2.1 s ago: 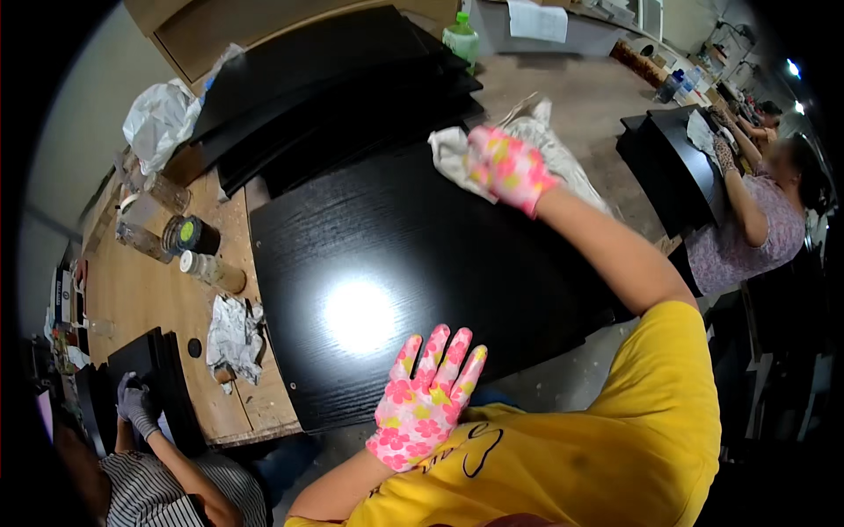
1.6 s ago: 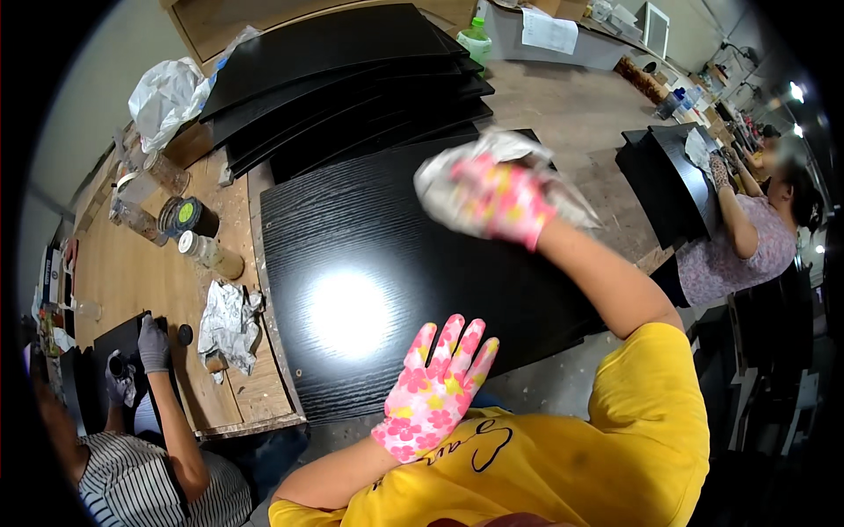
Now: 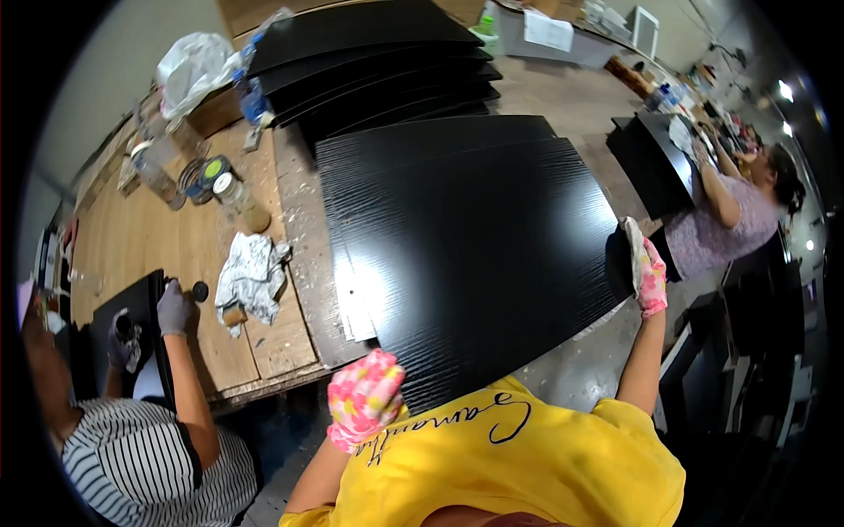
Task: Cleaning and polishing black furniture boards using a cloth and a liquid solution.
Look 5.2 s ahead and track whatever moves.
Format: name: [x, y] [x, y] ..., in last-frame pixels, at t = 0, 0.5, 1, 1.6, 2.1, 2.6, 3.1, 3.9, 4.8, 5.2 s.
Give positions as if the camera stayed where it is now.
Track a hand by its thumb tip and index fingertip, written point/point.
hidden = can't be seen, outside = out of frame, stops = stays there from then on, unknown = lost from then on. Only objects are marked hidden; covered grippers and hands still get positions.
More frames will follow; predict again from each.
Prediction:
white wiping cloth: [634, 248] [691, 199] [574, 131] [327, 175] [265, 178] [310, 188] [306, 220] [498, 152] [596, 210] [586, 210]
black wood-grain board: [475, 257] [514, 239] [423, 142] [434, 184] [430, 175] [432, 179] [435, 187] [412, 199] [431, 197] [431, 197]
plastic solution bottle with white cap: [243, 204] [243, 204] [243, 204] [243, 204] [243, 204] [243, 204] [243, 204] [243, 204] [237, 133] [440, 151]
left hand: [394, 392]/[402, 368] [337, 269]/[339, 244] [286, 101]/[266, 100] [308, 237]/[305, 219] [345, 252]/[318, 228] [329, 246]/[319, 230] [318, 257]/[310, 240] [258, 262]/[260, 249] [258, 145]/[225, 119] [425, 175]/[450, 125]
right hand: [634, 247]/[634, 231] [702, 197]/[703, 175] [595, 79]/[590, 63] [364, 217]/[344, 190] [317, 193]/[301, 174] [372, 226]/[349, 200] [353, 250]/[346, 225] [486, 202]/[488, 180] [613, 226]/[612, 215] [605, 217]/[600, 202]

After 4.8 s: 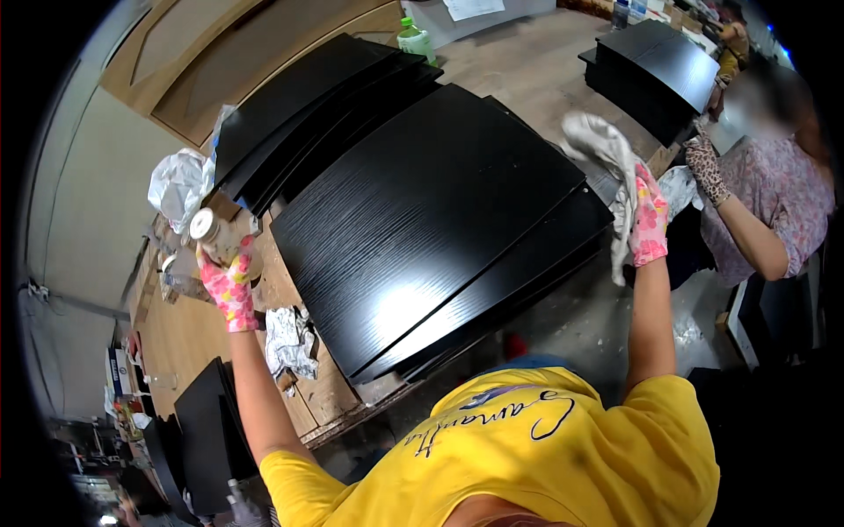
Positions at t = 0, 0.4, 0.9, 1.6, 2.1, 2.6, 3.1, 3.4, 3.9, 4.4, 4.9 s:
white wiping cloth: [612, 165] [598, 173] [606, 178] [548, 142] [522, 137] [545, 151] [458, 182] [544, 142] [574, 180] [616, 177] [580, 169]
plastic solution bottle with white cap: [224, 242] [409, 182] [427, 175] [334, 209] [349, 223] [348, 220] [339, 227] [331, 231] [330, 232] [333, 236] [443, 213]
left hand: [249, 243]/[211, 232] [403, 213]/[404, 152] [404, 200]/[428, 150] [355, 220]/[319, 177] [382, 236]/[335, 199] [384, 238]/[337, 198] [368, 240]/[324, 209] [352, 239]/[313, 212] [351, 240]/[315, 213] [357, 249]/[318, 215] [440, 250]/[431, 183]
right hand: [636, 177]/[631, 164] [621, 174]/[611, 157] [630, 182]/[622, 164] [562, 147]/[559, 121] [505, 153]/[507, 152] [486, 157]/[491, 161] [427, 240]/[436, 233] [526, 176]/[535, 175] [552, 202]/[551, 194] [631, 155]/[631, 145] [581, 187]/[586, 147]

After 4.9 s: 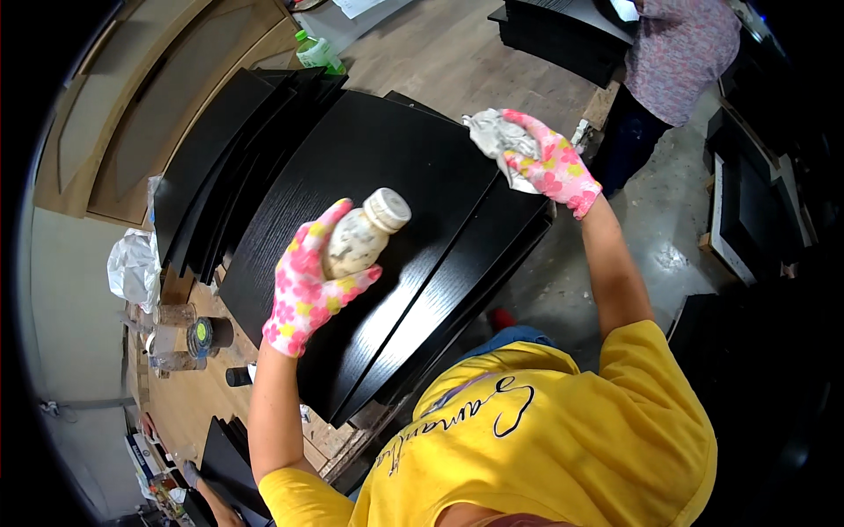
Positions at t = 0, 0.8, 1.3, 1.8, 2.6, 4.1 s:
white wiping cloth: [501, 141] [482, 139] [494, 154] [445, 152] [423, 133] [447, 122]
plastic solution bottle with white cap: [359, 237] [380, 212] [284, 223] [260, 227] [254, 224] [263, 224]
left hand: [369, 275]/[340, 209] [386, 257]/[353, 186] [308, 223]/[265, 200] [278, 213]/[240, 203] [278, 212]/[235, 205] [288, 213]/[245, 199]
right hand: [506, 160]/[503, 116] [484, 166]/[487, 128] [463, 206]/[461, 193] [427, 218]/[416, 201] [400, 183]/[401, 182] [447, 146]/[438, 123]

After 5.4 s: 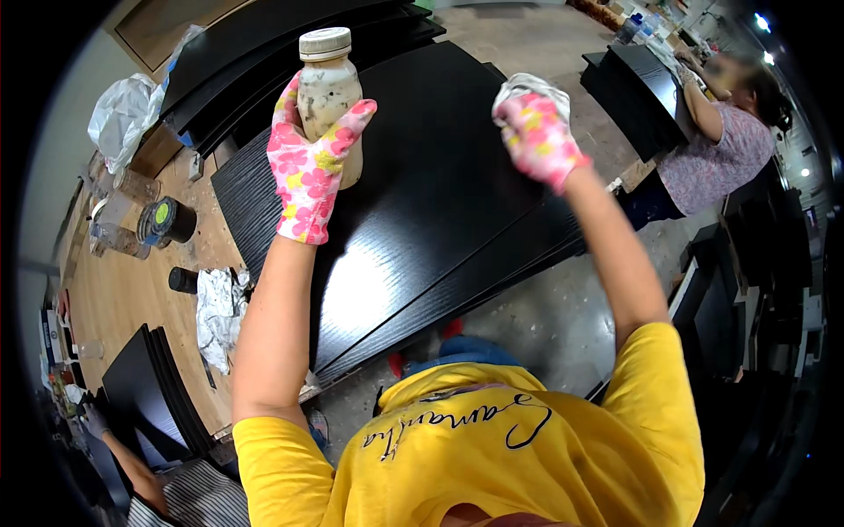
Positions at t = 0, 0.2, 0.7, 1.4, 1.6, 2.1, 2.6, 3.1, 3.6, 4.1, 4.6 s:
white wiping cloth: [531, 100] [511, 98] [565, 109] [587, 149] [596, 176] [529, 130] [530, 131] [530, 132] [524, 106] [505, 121] [591, 158]
black wood-grain board: [396, 184] [396, 184] [396, 184] [396, 184] [396, 184] [396, 184] [396, 184] [396, 184] [396, 184] [396, 184] [381, 172]
plastic solution bottle with white cap: [331, 105] [320, 103] [159, 190] [196, 228] [195, 233] [187, 237] stops
left hand: [372, 105]/[312, 75] [362, 98]/[294, 75] [178, 173]/[141, 173] [210, 214]/[175, 221] [203, 224]/[163, 229] [280, 306]/[233, 276] [295, 312]/[239, 281] [296, 310]/[240, 280] [308, 306]/[248, 274] [285, 302]/[253, 277] [268, 261]/[224, 234]
right hand: [493, 140]/[486, 122] [482, 134]/[472, 122] [522, 109]/[517, 96] [600, 156]/[602, 142] [599, 150]/[604, 132] [503, 135]/[514, 96] [504, 138]/[512, 101] [508, 135]/[514, 99] [503, 127]/[499, 93] [429, 167]/[421, 149] [546, 148]/[550, 118]

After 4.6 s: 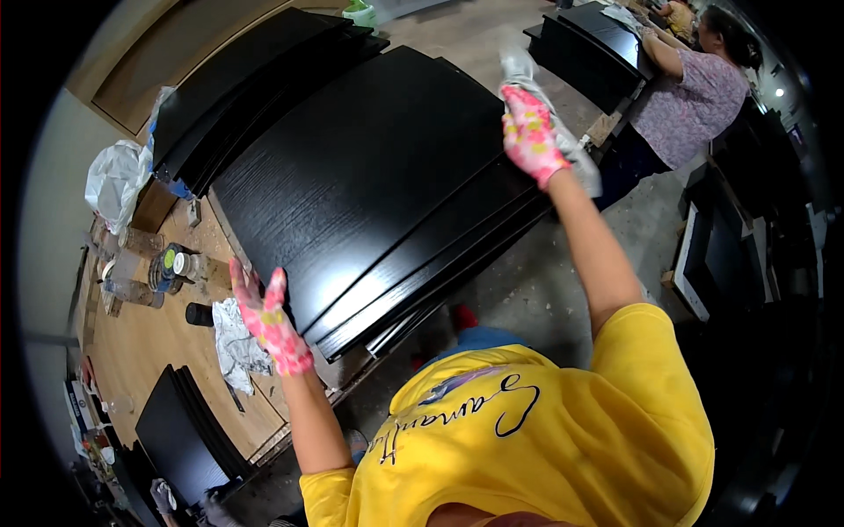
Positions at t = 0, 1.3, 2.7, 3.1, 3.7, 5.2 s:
white wiping cloth: [547, 119] [531, 115] [333, 36] [453, 77] [360, 12] [426, 54]
black wood-grain board: [363, 178] [364, 194] [315, 210] [331, 192] [246, 88] [240, 66]
left hand: [276, 273]/[233, 258] [317, 321]/[288, 289] [289, 356]/[257, 332] [273, 338]/[255, 320] [142, 167]/[146, 178] [367, 303]/[276, 241]
right hand: [504, 121]/[500, 93] [526, 103]/[520, 88] [330, 36]/[335, 44] [437, 68]/[415, 52] [353, 4]/[357, 13] [413, 94]/[419, 96]

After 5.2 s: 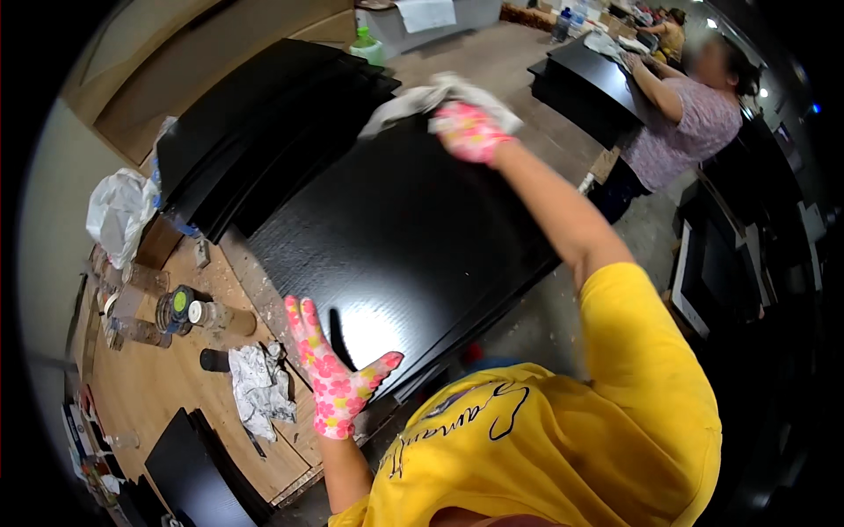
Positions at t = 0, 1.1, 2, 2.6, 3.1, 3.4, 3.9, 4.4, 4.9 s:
white wiping cloth: [442, 100] [250, 241] [562, 176] [568, 105] [518, 147] [481, 158] [335, 202] [411, 244] [304, 158]
black wood-grain board: [402, 244] [402, 244] [411, 241] [506, 103] [386, 211] [387, 233] [352, 268] stops
left hand: [399, 357]/[306, 299] [414, 359]/[283, 323] [391, 393]/[358, 362] [199, 430]/[146, 320] [185, 235]/[177, 232] [332, 321]/[282, 295] [382, 347]/[288, 309] [375, 360]/[289, 319] [370, 364]/[292, 327]
right hand: [429, 142]/[434, 144] [292, 313]/[266, 286] [574, 160]/[563, 154] [594, 65]/[576, 35] [504, 63]/[495, 48] [456, 189]/[448, 161] [370, 234]/[360, 217] [439, 280]/[433, 262] [332, 210]/[317, 196]

